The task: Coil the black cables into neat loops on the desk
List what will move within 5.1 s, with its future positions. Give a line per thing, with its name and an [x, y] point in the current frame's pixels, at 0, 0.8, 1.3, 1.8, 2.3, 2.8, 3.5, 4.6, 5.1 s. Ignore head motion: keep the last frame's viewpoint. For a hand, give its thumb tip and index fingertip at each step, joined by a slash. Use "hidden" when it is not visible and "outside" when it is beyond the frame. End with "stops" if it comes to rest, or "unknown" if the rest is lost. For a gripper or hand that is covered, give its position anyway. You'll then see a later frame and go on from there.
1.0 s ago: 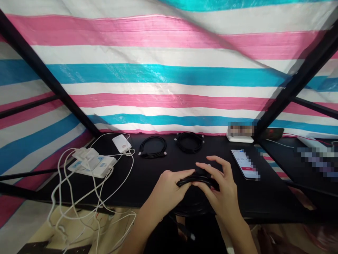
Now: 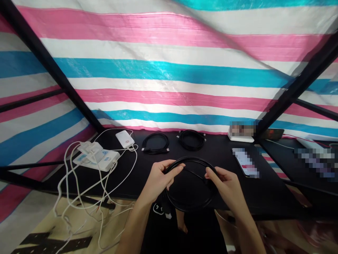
black coiled cable: [191, 183] [202, 190] [196, 189] [198, 187] [194, 204] [202, 175] [191, 143] stops
left hand: [183, 167]/[185, 167] [186, 180]/[184, 189] [169, 177]/[175, 186] [172, 170]/[175, 190] [187, 196]/[186, 197] [190, 172]/[189, 177] [181, 141]/[180, 139] [194, 150]/[195, 145] [187, 153]/[188, 142]
right hand: [205, 169]/[205, 179] [219, 172]/[218, 183] [218, 173]/[210, 179] [213, 173]/[207, 175] [213, 183]/[208, 184] [220, 163]/[216, 174] [202, 140]/[203, 137] [205, 144]/[206, 141] [204, 151]/[203, 148]

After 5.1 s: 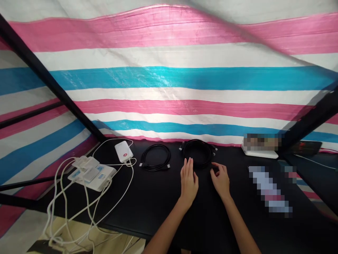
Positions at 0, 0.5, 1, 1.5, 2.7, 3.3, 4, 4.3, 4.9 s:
black coiled cable: [155, 157] [155, 158] [160, 176] [174, 188] [191, 231] outside outside outside [225, 242]
left hand: [192, 173]/[192, 158] [168, 164]/[161, 162] [178, 180]/[171, 184] [194, 210]/[184, 202] [160, 239]/[169, 244] outside outside outside outside
right hand: [213, 169]/[211, 164] [210, 170]/[207, 171] [211, 174]/[207, 174] [201, 191]/[198, 191] [217, 218]/[215, 208] unknown

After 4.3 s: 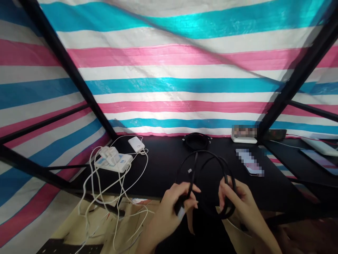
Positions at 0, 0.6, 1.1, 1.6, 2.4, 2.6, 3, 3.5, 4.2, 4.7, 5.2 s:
black coiled cable: [207, 181] [216, 173] [209, 160] [187, 162] [171, 151] [182, 153] [209, 155] [215, 166] [193, 173] [185, 168] [201, 173]
left hand: [196, 197]/[200, 195] [217, 208]/[218, 202] [191, 178]/[201, 173] [190, 168]/[193, 168] [153, 164]/[158, 162] [166, 167]/[170, 160] [191, 175]/[200, 164] [202, 176]/[208, 165] [203, 200]/[200, 173] [186, 173]/[192, 169] [191, 162]/[195, 166]
right hand: [218, 182]/[221, 198] [216, 164]/[217, 182] [204, 169]/[204, 187] [191, 182]/[191, 193] [235, 156]/[236, 150] [238, 169]/[230, 159] [233, 164]/[223, 155] [219, 166]/[218, 168] [197, 175]/[191, 177] [207, 173]/[202, 178] [199, 175]/[196, 165]

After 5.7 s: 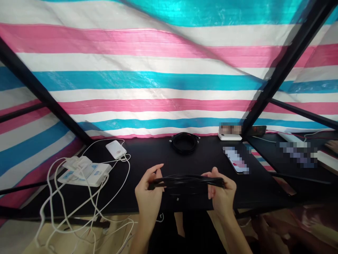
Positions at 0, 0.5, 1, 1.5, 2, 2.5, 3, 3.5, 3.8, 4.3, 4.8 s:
black coiled cable: [186, 183] [188, 181] [177, 173] [193, 183] [203, 167] [178, 178] [172, 186] [157, 192] [153, 176] [180, 171] [195, 201]
left hand: [162, 171]/[164, 166] [171, 175]/[172, 172] [175, 176]/[177, 179] [206, 202]/[208, 216] [176, 179]/[183, 181] [185, 184]/[189, 180] [185, 201]/[185, 174] [176, 185]/[183, 182] [175, 186]/[182, 188] [178, 187]/[189, 193] [188, 199]/[195, 201]
right hand: [210, 169]/[202, 184] [206, 166]/[209, 191] [194, 168]/[193, 163] [195, 180]/[186, 179] [224, 172]/[211, 179] [191, 200]/[190, 218] [189, 205]/[180, 190] [186, 210]/[180, 213] [207, 204]/[199, 207] [204, 192]/[202, 167] [203, 194]/[214, 215]

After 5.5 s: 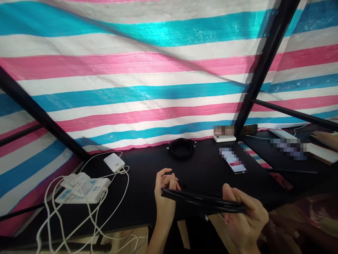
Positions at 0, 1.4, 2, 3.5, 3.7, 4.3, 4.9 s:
black coiled cable: [203, 201] [203, 200] [202, 202] [195, 209] [192, 208] [186, 187] [182, 176]
left hand: [175, 172]/[170, 171] [186, 189]/[177, 174] [185, 191]/[185, 204] [179, 196]/[177, 207] [172, 212]/[167, 208] [170, 186]/[169, 205] [171, 178]/[168, 183]
right hand: [222, 187]/[229, 219] [206, 185]/[204, 176] [209, 186]/[207, 180] [200, 187]/[197, 180] [199, 189]/[200, 178] [205, 179]/[211, 210] [196, 177]/[194, 179]

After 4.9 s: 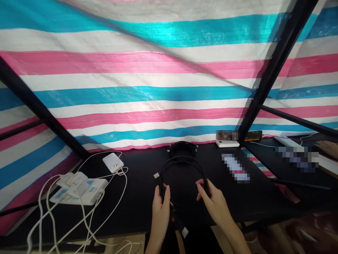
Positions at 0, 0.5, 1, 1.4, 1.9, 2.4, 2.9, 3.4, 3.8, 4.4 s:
black coiled cable: [183, 183] [187, 184] [186, 156] [183, 151] stops
left hand: [171, 185]/[168, 189] [186, 191]/[186, 200] [182, 158]/[182, 164] [185, 155]/[187, 158] [184, 152]/[187, 160] [168, 183]/[168, 194] [167, 175]/[167, 186] stops
right hand: [197, 185]/[196, 186] [200, 184]/[196, 187] [205, 173]/[196, 177] [201, 173]/[195, 179] [199, 173]/[195, 183] [200, 175]/[197, 183] [197, 178]/[200, 188] stops

